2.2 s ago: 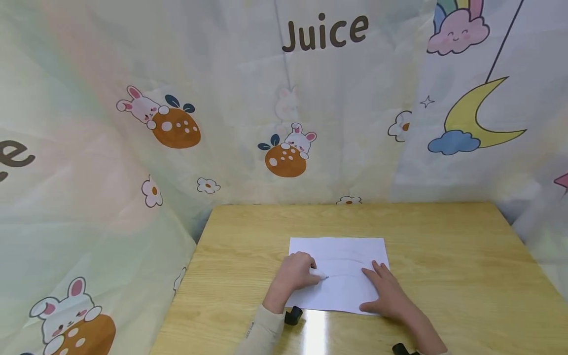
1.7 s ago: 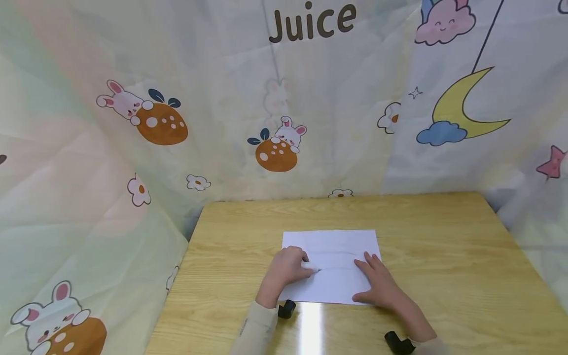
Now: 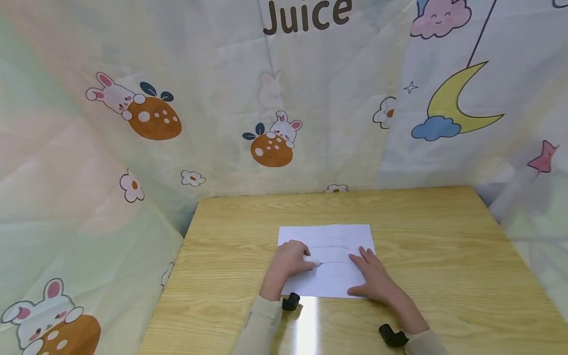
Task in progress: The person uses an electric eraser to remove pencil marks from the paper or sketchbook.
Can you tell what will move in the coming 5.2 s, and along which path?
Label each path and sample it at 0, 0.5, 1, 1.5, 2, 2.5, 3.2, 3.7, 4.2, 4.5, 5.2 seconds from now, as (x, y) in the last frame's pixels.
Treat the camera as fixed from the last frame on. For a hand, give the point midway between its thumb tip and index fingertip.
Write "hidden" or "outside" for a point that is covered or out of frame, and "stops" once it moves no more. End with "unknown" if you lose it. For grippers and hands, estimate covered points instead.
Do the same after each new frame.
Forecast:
white electric eraser: (311, 259) (314, 259) (311, 259) (312, 260) (314, 260) (320, 258) (321, 260) (319, 260) (320, 258) (327, 259) (329, 257)
left hand: (313, 263) (316, 264) (314, 263) (315, 264) (317, 264) (323, 262) (325, 264) (323, 262) (324, 262) (329, 262) (332, 261)

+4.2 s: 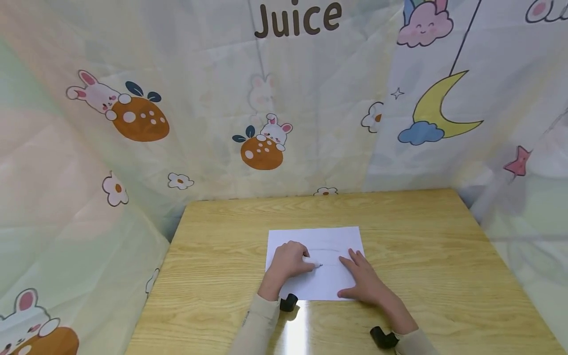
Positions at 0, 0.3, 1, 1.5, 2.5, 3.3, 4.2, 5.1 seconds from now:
white electric eraser: (311, 261) (317, 261) (319, 260) (323, 261) (328, 262) (304, 260) (277, 251) (248, 244)
left hand: (315, 265) (320, 265) (322, 263) (324, 265) (330, 265) (307, 263) (280, 252) (252, 243)

